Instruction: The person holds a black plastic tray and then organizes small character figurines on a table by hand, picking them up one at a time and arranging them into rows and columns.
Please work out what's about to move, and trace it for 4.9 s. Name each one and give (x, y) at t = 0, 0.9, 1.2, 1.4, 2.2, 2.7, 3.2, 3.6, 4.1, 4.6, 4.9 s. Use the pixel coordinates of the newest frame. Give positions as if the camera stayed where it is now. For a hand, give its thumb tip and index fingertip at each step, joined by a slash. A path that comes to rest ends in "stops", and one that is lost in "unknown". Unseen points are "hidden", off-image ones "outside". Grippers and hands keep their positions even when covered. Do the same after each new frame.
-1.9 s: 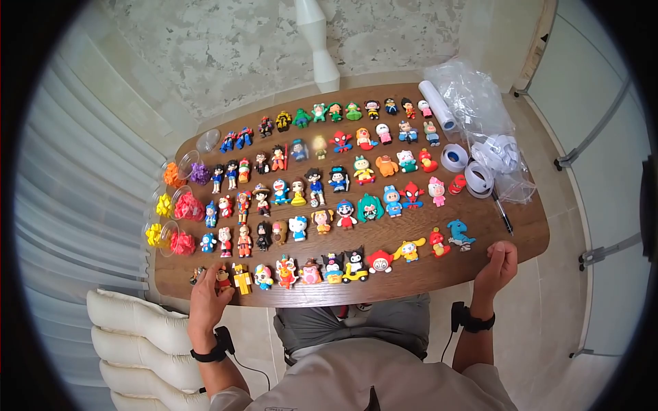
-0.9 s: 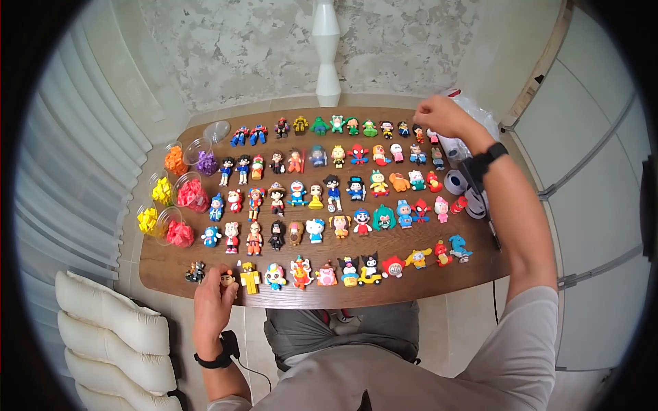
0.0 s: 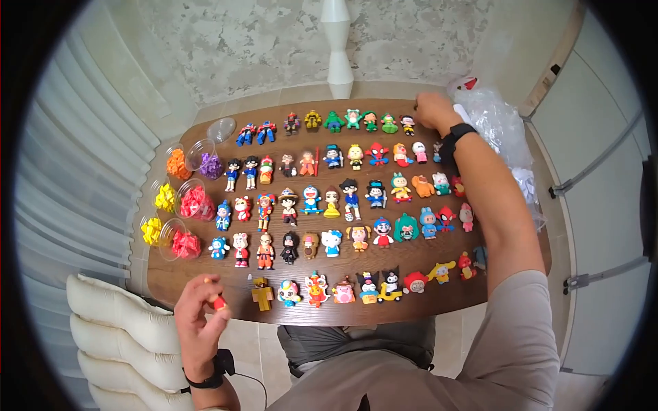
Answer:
boy figurine in red shirt and yellow shorts: (216, 299) (430, 121) (432, 123) (429, 123) stops
minion figurine in dark blue uniform: (417, 105) (525, 255) (524, 254) (522, 253) (508, 246) (494, 240) (333, 284) (233, 294) stops
left hand: (228, 309)/(220, 290) (435, 135)/(431, 109) (437, 135)/(432, 111) (436, 138)/(430, 115) (521, 263)/(533, 255) (487, 248)/(507, 223) (241, 276)/(232, 240) (237, 312)/(231, 282) (204, 306)/(188, 281) (215, 309)/(204, 279) (217, 311)/(209, 284)
right hand: (422, 109)/(423, 104) (519, 258)/(532, 245) (519, 258)/(530, 245) (518, 258)/(529, 244) (515, 257)/(531, 240) (528, 255)/(526, 241) (520, 250)/(517, 243) stops

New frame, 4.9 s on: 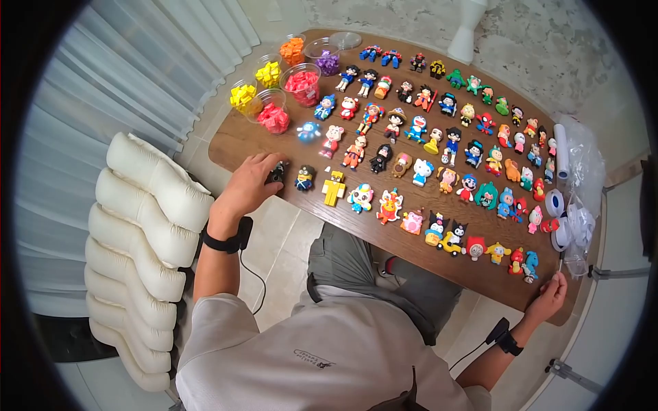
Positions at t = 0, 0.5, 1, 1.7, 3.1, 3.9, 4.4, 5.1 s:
black robot figurine: (277, 173) (279, 174) (283, 171) (284, 169) (290, 168) (296, 168) stops
brown capybara figurine with pink pouch: (402, 165) (402, 165) (402, 165) (402, 165) (402, 165) (402, 165) (402, 165) (408, 151)
left hand: (279, 187)/(284, 158) (280, 188)/(284, 157) (283, 188)/(288, 156) (284, 185)/(282, 160) (282, 188)/(278, 176) (317, 167)/(320, 152) (394, 174)/(415, 146) (408, 169)/(428, 139)

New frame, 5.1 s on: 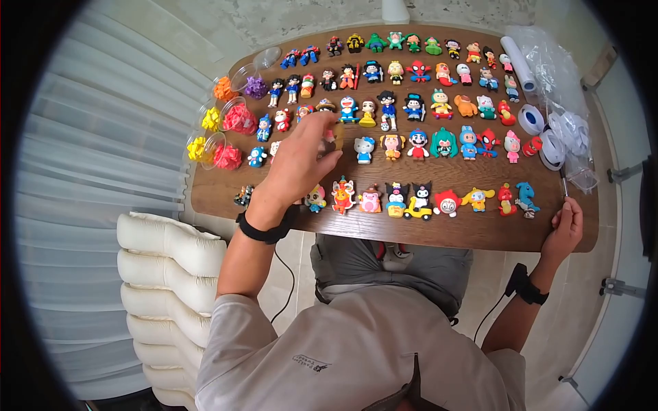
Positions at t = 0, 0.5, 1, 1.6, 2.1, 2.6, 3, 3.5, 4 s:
brown capybara figurine with pink pouch: (333, 138) (329, 139) (308, 139) (339, 149) (339, 146) (337, 145) (326, 142) (336, 154) (336, 150)
left hand: (336, 155)/(337, 119) (330, 156)/(326, 119) (276, 135)/(322, 123) (337, 165)/(341, 135) (334, 162)/(338, 127) (332, 160)/(336, 123) (312, 155)/(328, 120) (314, 157)/(341, 113) (319, 154)/(348, 110)

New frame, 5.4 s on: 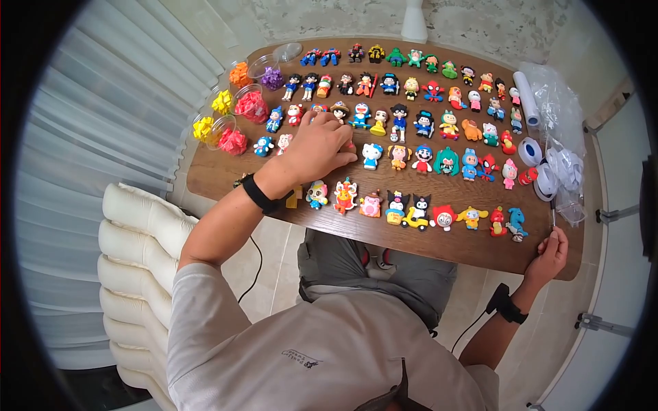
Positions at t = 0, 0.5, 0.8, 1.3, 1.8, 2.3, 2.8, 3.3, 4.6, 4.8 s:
left hand: (347, 156)/(343, 142) (349, 159)/(360, 136) (342, 158)/(354, 137) (344, 161)/(356, 146) (347, 164)/(357, 147) (384, 162)/(400, 143) (445, 173)/(460, 145) (486, 182)/(492, 152) (511, 183)/(510, 168) (514, 177)/(512, 161)

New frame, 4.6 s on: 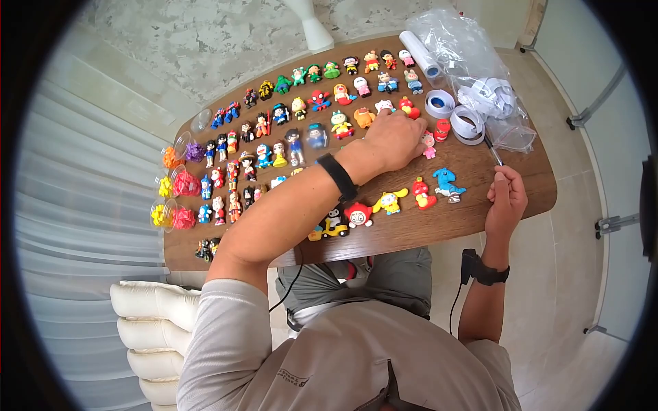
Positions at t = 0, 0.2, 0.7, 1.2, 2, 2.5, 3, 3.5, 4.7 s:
left hand: (421, 148)/(415, 133) (419, 141)/(411, 126) (395, 155)/(390, 136) (394, 142)/(388, 130) (359, 157)/(355, 125) (346, 178)/(348, 149) (320, 181)/(321, 149) (300, 171)/(299, 141) (298, 191)/(295, 169)

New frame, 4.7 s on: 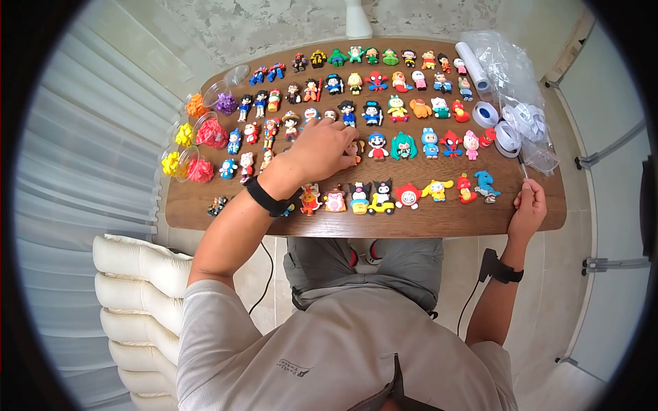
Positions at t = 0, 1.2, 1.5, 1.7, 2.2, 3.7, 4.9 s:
left hand: (352, 161)/(352, 139) (280, 159)/(283, 132) (291, 170)/(294, 141) (298, 169)/(298, 139) (296, 162)/(297, 136) (304, 167)/(304, 142) (216, 181)/(212, 172)

